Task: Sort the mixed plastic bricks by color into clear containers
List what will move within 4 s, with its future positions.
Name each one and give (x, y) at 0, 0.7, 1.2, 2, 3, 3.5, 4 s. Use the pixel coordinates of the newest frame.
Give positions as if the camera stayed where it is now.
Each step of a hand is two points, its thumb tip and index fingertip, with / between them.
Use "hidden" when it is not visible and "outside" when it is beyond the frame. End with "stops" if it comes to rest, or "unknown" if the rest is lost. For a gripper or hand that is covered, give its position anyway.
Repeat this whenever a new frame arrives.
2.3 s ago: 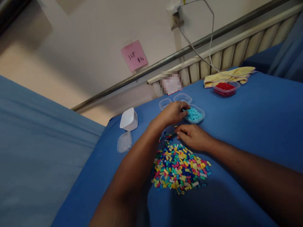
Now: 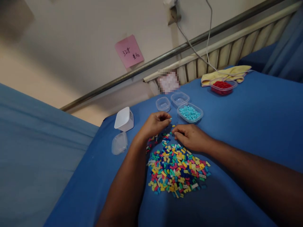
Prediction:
left hand: (171, 120)/(171, 120) (158, 119)/(162, 117) (157, 123)/(158, 121) (161, 121)/(165, 119) (187, 110)/(189, 106) (145, 162)/(146, 151) (182, 210)/(159, 159)
right hand: (176, 134)/(172, 136) (176, 134)/(173, 136) (177, 134)/(174, 137) (176, 134)/(174, 137) (177, 135)/(175, 138) (179, 137)/(175, 138) (204, 193)/(182, 157)

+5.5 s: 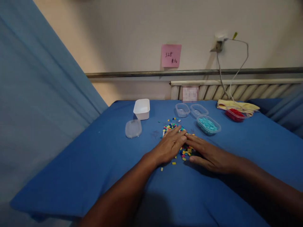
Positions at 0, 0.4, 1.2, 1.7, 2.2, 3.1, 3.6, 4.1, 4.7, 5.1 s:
pile of mixed colored bricks: (179, 140) (175, 141) (172, 137) (177, 139) stops
thin white brick piece: hidden (164, 134) hidden hidden (177, 132) (179, 132) (179, 132) (181, 133) (180, 133) (178, 132)
left hand: (184, 136)/(185, 129) (156, 118)/(163, 119) (164, 129)/(163, 133) (165, 138)/(167, 137) (179, 134)/(181, 132) (179, 133)/(179, 129) (180, 135)/(179, 132) (180, 135)/(182, 134) (181, 134)/(180, 133) (180, 133)/(178, 131)
right hand: (191, 160)/(180, 140) (184, 165)/(180, 141) (171, 153)/(166, 151) (178, 142)/(172, 140) (180, 133)/(178, 130) (181, 134)/(178, 133) (181, 133)/(176, 132) (180, 134)/(177, 133) (181, 134)/(176, 131) (181, 133)/(176, 130)

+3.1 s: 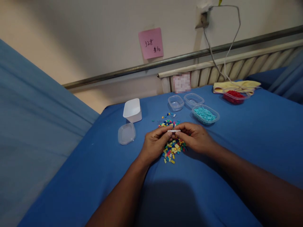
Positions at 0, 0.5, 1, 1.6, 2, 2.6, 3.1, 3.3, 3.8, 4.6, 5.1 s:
clear container of turquoise bricks: (205, 115) (205, 115) (205, 115) (205, 115) (205, 115) (205, 115) (205, 115) (205, 115) (204, 113) (215, 103) (213, 97)
left hand: (173, 133)/(174, 128) (174, 135)/(174, 132) (175, 135)/(176, 134) (175, 134)/(174, 133) (174, 134)/(172, 131) (154, 131)/(156, 128) (155, 132)/(157, 126) (156, 130)/(158, 126) (155, 129)/(155, 124) stops
right hand: (176, 133)/(172, 133) (175, 133)/(170, 132) (175, 135)/(171, 133) (176, 134)/(170, 132) (175, 133)/(169, 130) (181, 129)/(175, 126) (190, 119)/(186, 112) (207, 109)/(212, 97) (202, 119)/(210, 109) (219, 109)/(218, 108) (216, 102)/(216, 100)

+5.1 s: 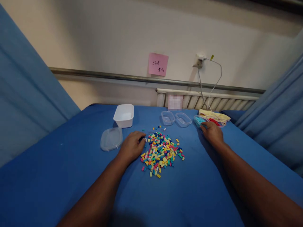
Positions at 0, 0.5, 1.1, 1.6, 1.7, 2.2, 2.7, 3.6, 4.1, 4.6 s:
clear oblong plastic container: (183, 120) (183, 120) (197, 135) (196, 136) (196, 135) (201, 136) (204, 137) (200, 140) (201, 141) (203, 142)
pile of mixed colored bricks: (161, 151) (161, 151) (161, 151) (161, 151) (162, 152) (174, 154) (178, 147) (177, 152) (182, 157) (183, 157)
left hand: (145, 139)/(147, 137) (146, 139)/(148, 139) (145, 136)/(145, 131) (154, 128)/(151, 126) (159, 126)/(157, 125) (175, 139)/(172, 138) (186, 153)/(179, 151) (180, 149)/(171, 140) (173, 160)/(163, 144) (175, 147)/(165, 137)
right hand: (202, 126)/(201, 124) (186, 124)/(185, 120) (203, 146)/(198, 142) (199, 145)/(197, 135) (200, 145)/(198, 135) (205, 146)/(199, 142) (206, 144)/(202, 137) (204, 148)/(201, 139) (207, 149)/(202, 145) (211, 164)/(205, 158)

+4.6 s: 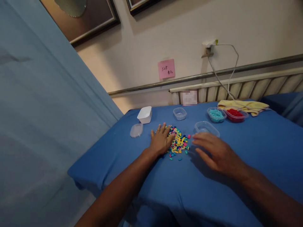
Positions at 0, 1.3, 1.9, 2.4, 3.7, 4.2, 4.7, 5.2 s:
pile of mixed colored bricks: (175, 141) (163, 141) (164, 141) (166, 138) (166, 137) (166, 137) (166, 138) (169, 141)
left hand: (176, 135)/(171, 127) (155, 126)/(160, 123) (149, 122)/(159, 122) (150, 121)/(159, 122) (179, 150)/(182, 138) (178, 154)/(179, 139) (181, 160)/(182, 142) (170, 142)/(173, 134)
right hand: (199, 148)/(192, 143) (174, 153)/(171, 138) (157, 144)/(159, 132) (152, 154)/(153, 141) (183, 139)/(178, 133) (184, 140)/(180, 137) stops

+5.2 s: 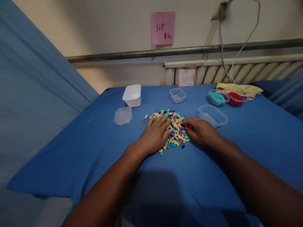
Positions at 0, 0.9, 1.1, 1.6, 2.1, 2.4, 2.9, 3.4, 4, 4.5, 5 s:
small pink brick: hidden hidden (186, 129) (205, 111) (207, 116) (209, 118) stops
left hand: (171, 131)/(171, 121) (156, 114)/(159, 115) (150, 110)/(152, 112) (149, 110)/(151, 111) (149, 110)/(151, 112) (150, 111)/(152, 114) stops
right hand: (186, 128)/(182, 126) (187, 130)/(184, 132) (187, 130)/(187, 132) (205, 112)/(202, 111) (194, 122)/(189, 120) (184, 132)/(179, 133) (185, 137)/(178, 136) (185, 140)/(178, 138) (186, 135)/(181, 135) (195, 133)/(184, 132) (196, 137)/(183, 138)

